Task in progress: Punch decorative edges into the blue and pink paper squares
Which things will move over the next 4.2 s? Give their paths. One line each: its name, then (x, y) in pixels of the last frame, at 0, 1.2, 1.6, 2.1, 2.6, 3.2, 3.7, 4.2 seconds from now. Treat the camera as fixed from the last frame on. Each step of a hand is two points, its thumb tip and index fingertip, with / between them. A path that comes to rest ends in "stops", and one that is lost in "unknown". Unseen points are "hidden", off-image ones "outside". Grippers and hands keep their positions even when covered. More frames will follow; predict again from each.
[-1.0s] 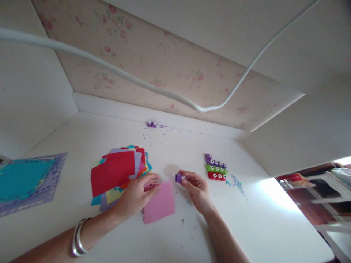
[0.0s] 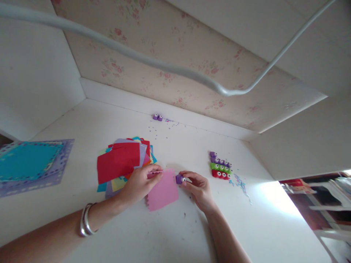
pink paper square: (163, 190) (162, 192) (162, 189) (165, 199) (168, 190) stops
purple craft punch: (179, 179) (177, 179) (174, 184) (173, 185) stops
left hand: (163, 173)/(163, 172) (163, 174)/(164, 173) (162, 173)/(163, 172) (164, 189)/(169, 183) (170, 218)/(172, 199) (170, 220)/(173, 201) stops
right hand: (182, 184)/(183, 177) (181, 184)/(181, 177) (177, 189)/(175, 184) (178, 185)/(175, 182) (179, 185)/(176, 188) (177, 186)/(174, 186) stops

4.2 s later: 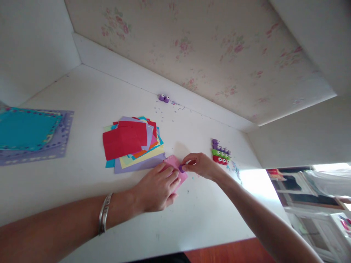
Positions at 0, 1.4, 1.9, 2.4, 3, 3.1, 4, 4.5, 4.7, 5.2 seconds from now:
purple craft punch: (182, 168) (228, 139) (221, 141) hidden hidden hidden (219, 143) stops
purple craft punch: (167, 99) (167, 99) (167, 99) (167, 99) (170, 110) (175, 121) (189, 169) (187, 168) stops
left hand: (178, 196)/(181, 180) (179, 194)/(183, 182) (179, 194)/(183, 182) (179, 192)/(183, 181) (177, 175)/(173, 157) (176, 175)/(172, 158) (174, 168)/(178, 161) (175, 167)/(176, 159) stops
right hand: (183, 168)/(182, 166) (230, 141)/(227, 139) (226, 140)/(222, 139) (181, 112)/(176, 110) (173, 110)/(171, 110) (179, 120)/(176, 119) (193, 170)/(188, 170) (192, 168)/(186, 167) stops

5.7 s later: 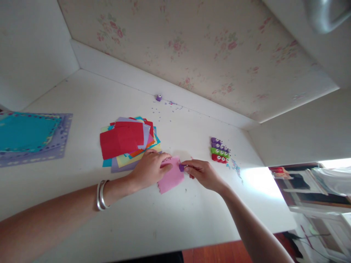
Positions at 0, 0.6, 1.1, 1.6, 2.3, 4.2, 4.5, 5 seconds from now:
pink paper square: (171, 175) (175, 171) stops
purple craft punch: (182, 167) (182, 172) (184, 174) (184, 174) (183, 174) (219, 148) (227, 141) (222, 143)
left hand: (171, 164)/(172, 158) (177, 194)/(178, 182) (174, 190)/(179, 180) (173, 190)/(178, 180) (174, 190)/(177, 183) (176, 189)/(181, 182) (175, 188)/(182, 182) (172, 188)/(182, 182)
right hand: (186, 169)/(181, 168) (186, 170)/(183, 172) (186, 173)/(184, 174) (186, 173)/(184, 174) (185, 173)/(184, 175) (223, 152)/(220, 146) (232, 142)/(230, 140) (232, 135)/(227, 131)

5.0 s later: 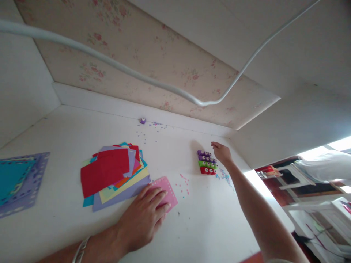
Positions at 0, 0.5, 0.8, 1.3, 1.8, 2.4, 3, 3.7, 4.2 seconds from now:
pink paper square: (165, 193) (165, 193) (165, 193) (164, 198) (163, 199) (162, 196) (158, 191) (160, 188) (159, 188)
purple craft punch: (143, 121) (143, 121) (143, 121) (156, 135) (187, 169) (183, 172) (177, 178) (175, 180) (174, 182)
left hand: (162, 215)/(172, 206) (162, 214)/(171, 201) (164, 215)/(169, 198) (154, 199)/(160, 196) (155, 185)/(159, 180) (162, 197)/(163, 179) (157, 184)/(158, 175) (156, 179)/(155, 172) (156, 179)/(154, 171)
right hand: (214, 147)/(209, 143) (152, 128)/(149, 123) (142, 122)/(141, 121) (158, 135)/(159, 134) (193, 169)/(189, 168) (188, 171)/(184, 170) (181, 178)/(178, 174) (178, 180)/(175, 176) (176, 185)/(174, 179)

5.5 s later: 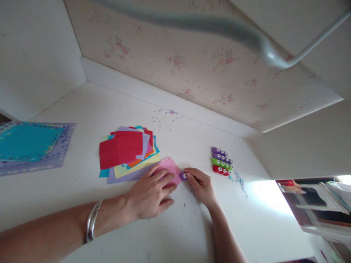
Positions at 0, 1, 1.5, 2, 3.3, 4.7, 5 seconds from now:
purple craft punch: (183, 176) (182, 176) (182, 176) (182, 175) (191, 152) (170, 116) (170, 116)
right hand: (188, 175)/(183, 172) (184, 174)/(182, 172) (184, 172)/(181, 176) (182, 172)/(180, 166) (193, 154)/(190, 150) (226, 170)/(233, 167) (219, 169)/(230, 165)

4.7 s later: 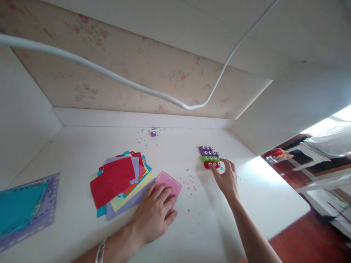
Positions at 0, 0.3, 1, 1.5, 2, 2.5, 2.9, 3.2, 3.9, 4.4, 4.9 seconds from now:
row of red craft punches: (212, 165) (212, 165) (185, 160) (159, 145) stops
row of purple craft punches: (206, 149) (206, 149) (206, 149) (206, 149) (206, 149) (205, 148) (199, 147) (188, 143) (160, 133) stops
right hand: (213, 164)/(218, 159) (208, 165)/(217, 158) (182, 162)/(184, 158) (154, 145)/(159, 142) (190, 143)/(196, 137) (202, 148)/(205, 148) (196, 145)/(199, 146) (186, 141)/(189, 142) (157, 134)/(161, 133) (159, 127)/(162, 126) (156, 148)/(152, 144)

